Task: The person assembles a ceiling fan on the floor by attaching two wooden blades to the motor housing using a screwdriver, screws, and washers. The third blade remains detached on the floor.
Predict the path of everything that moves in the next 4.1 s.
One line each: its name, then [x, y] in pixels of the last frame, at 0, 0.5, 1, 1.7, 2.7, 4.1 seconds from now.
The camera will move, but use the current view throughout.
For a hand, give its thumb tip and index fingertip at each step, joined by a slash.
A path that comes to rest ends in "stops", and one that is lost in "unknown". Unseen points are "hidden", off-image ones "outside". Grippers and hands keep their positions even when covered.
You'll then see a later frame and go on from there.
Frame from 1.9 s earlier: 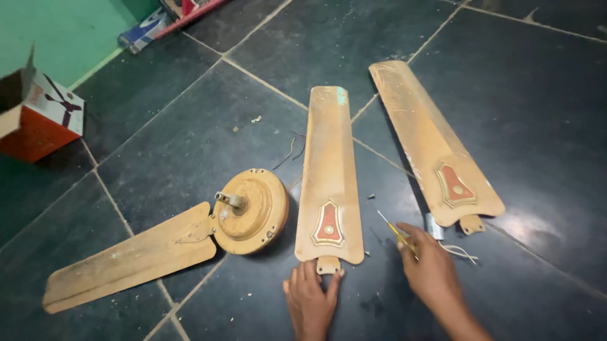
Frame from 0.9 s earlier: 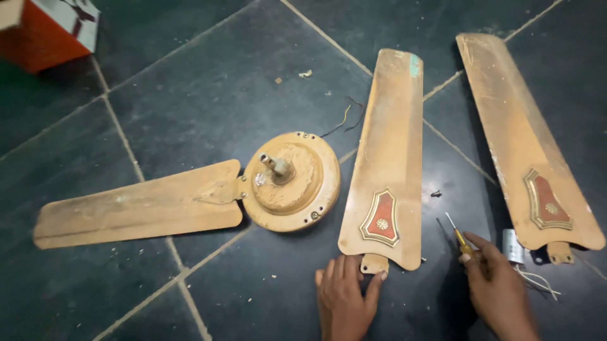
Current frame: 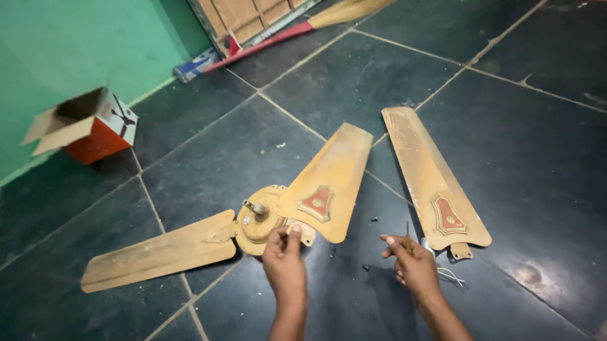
loose tan fan blade: [332, 182] [383, 178] [493, 168] [383, 229] [189, 207] [205, 264]
yellow-handled screwdriver: [408, 242] [448, 230] [513, 228] [478, 220] [342, 299] [335, 296]
left hand: [294, 226]/[296, 228] [279, 248]/[284, 243] [313, 243]/[284, 222] [336, 186]/[406, 203] [205, 255]/[183, 229] [195, 280]/[191, 262]
right hand: [390, 240]/[383, 239] [465, 204]/[430, 197] [481, 211]/[484, 205] [442, 211]/[440, 202] [348, 297]/[334, 281] [342, 297]/[323, 274]

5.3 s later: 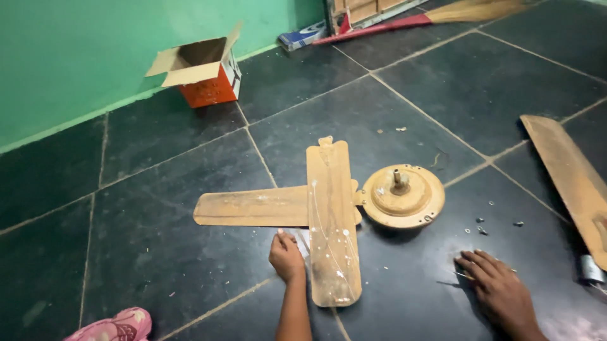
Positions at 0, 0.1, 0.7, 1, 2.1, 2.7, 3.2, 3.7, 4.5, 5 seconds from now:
loose tan fan blade: [332, 220] [332, 220] [332, 220] [332, 220] [332, 220] [325, 221] [297, 187] stops
fan motor housing with one attached blade: [401, 196] [401, 196] [401, 196] [401, 196] [401, 196] [401, 196] [401, 196] [416, 199] [387, 228] [369, 245]
yellow-handled screwdriver: [469, 277] [467, 269] [474, 274] [481, 269] hidden [350, 268] [349, 277] [471, 200] [425, 271] [399, 291]
left hand: [281, 230]/[291, 238] [278, 230]/[289, 239] [280, 237]/[291, 243] [311, 240]/[303, 239] [316, 252]/[307, 245] [303, 254]/[295, 244] [319, 256]/[310, 247] [342, 258]/[339, 249] [347, 237]/[342, 231] [336, 238]/[329, 232]
right hand: [469, 273]/[458, 250] [473, 273]/[459, 251] [478, 272]/[463, 251] [487, 270]/[473, 248] [435, 252]/[437, 249] [337, 272]/[334, 273] [336, 268]/[329, 264] [462, 191]/[451, 205] [412, 257]/[408, 267] [384, 283]/[380, 291]

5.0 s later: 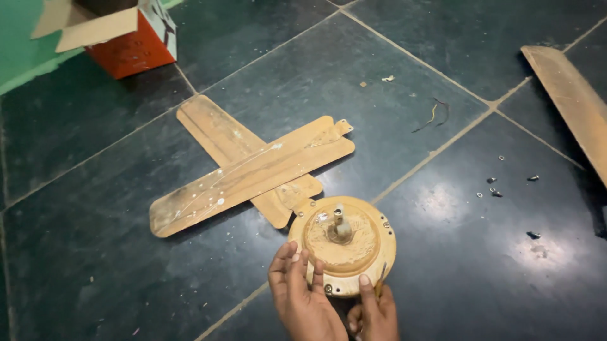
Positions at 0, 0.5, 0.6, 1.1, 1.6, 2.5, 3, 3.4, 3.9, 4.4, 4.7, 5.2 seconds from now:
fan motor housing with one attached blade: [340, 245] [322, 247] [320, 244] [337, 233] [346, 249] [352, 231] stops
yellow-handled screwdriver: [379, 284] [420, 276] [432, 206] [413, 271] [418, 272] [449, 281] [440, 284] [427, 280] [431, 280] [439, 286] [430, 283] [415, 280]
left hand: [295, 259]/[287, 248] [285, 268]/[273, 261] [282, 275]/[268, 268] [288, 276]/[273, 267] [311, 274]/[311, 264] [340, 265]/[342, 251] [342, 266]/[353, 257] [339, 267]/[349, 258] [339, 269]/[348, 259] [338, 269]/[348, 260] [328, 269]/[344, 259] [332, 269]/[345, 259]
right hand: [362, 280]/[359, 285] [417, 251]/[405, 248] [434, 202]/[425, 180] [405, 291]/[418, 265] [419, 289]/[430, 278] [454, 284]/[469, 283] [447, 286]/[463, 283] [435, 280]/[448, 276] [438, 280]/[450, 278] [444, 283]/[456, 281] [433, 282]/[446, 280] [424, 278]/[435, 276]

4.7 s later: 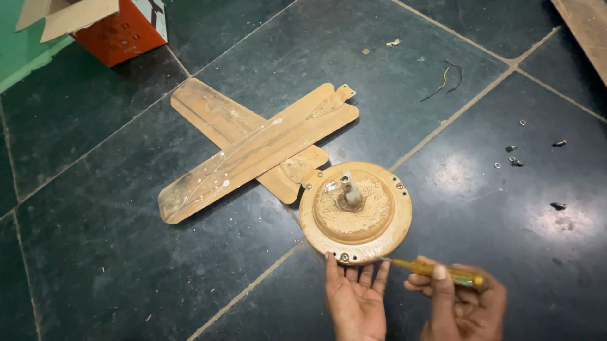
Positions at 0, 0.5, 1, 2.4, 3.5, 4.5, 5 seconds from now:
yellow-handled screwdriver: [436, 271] [418, 269] [422, 270] [422, 266] [390, 270] [412, 268] [401, 241]
left hand: [326, 256]/[344, 244] [329, 256]/[346, 244] [352, 258]/[332, 218] [317, 251]/[314, 228] [307, 251]/[298, 232] [352, 250]/[332, 216] [364, 252]/[361, 215]
right hand: [440, 271]/[454, 267] [429, 267]/[441, 263] [430, 268]/[444, 264] [424, 263]/[439, 261] [387, 271]/[407, 256] [409, 270]/[426, 264] [392, 246]/[401, 223]

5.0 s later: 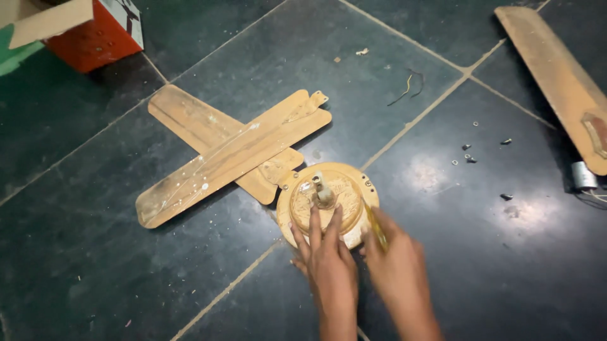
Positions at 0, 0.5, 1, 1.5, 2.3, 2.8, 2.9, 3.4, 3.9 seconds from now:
yellow-handled screwdriver: [376, 225] [402, 242] [387, 237] [387, 227] [376, 184] [423, 246] [408, 234] [396, 245] [385, 229]
left hand: [342, 238]/[339, 204] [375, 249]/[346, 196] [374, 243]/[349, 193] stops
right hand: [367, 231]/[375, 210] [397, 247]/[395, 224] [391, 250]/[386, 226] [392, 240]/[387, 220] [376, 189]/[373, 177] [418, 255]/[413, 226] [410, 251]/[408, 230] [390, 249]/[386, 215] [387, 246]/[387, 218]

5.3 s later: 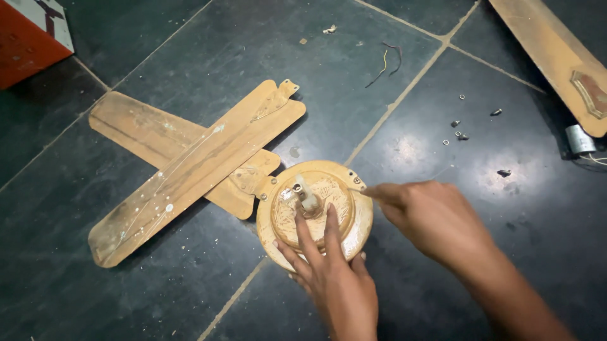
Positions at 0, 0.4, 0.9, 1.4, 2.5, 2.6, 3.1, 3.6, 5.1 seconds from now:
yellow-handled screwdriver: [368, 193] [372, 200] [369, 203] [355, 182] [399, 267] [398, 244] [389, 267] [377, 271] [360, 297]
left hand: [362, 260]/[330, 202] [360, 262]/[331, 203] [361, 260]/[331, 202] [359, 260]/[329, 202] [356, 260]/[326, 205] [351, 262]/[320, 206] [347, 262]/[317, 209] [344, 263]/[315, 208] [296, 258]/[279, 225]
right hand: [381, 206]/[371, 187] [386, 209]/[373, 194] [383, 213]/[370, 196] [365, 191]/[356, 176] [384, 265]/[376, 234] [389, 253]/[385, 224] [379, 272]/[373, 237] [371, 280]/[363, 246] [382, 300]/[363, 277]

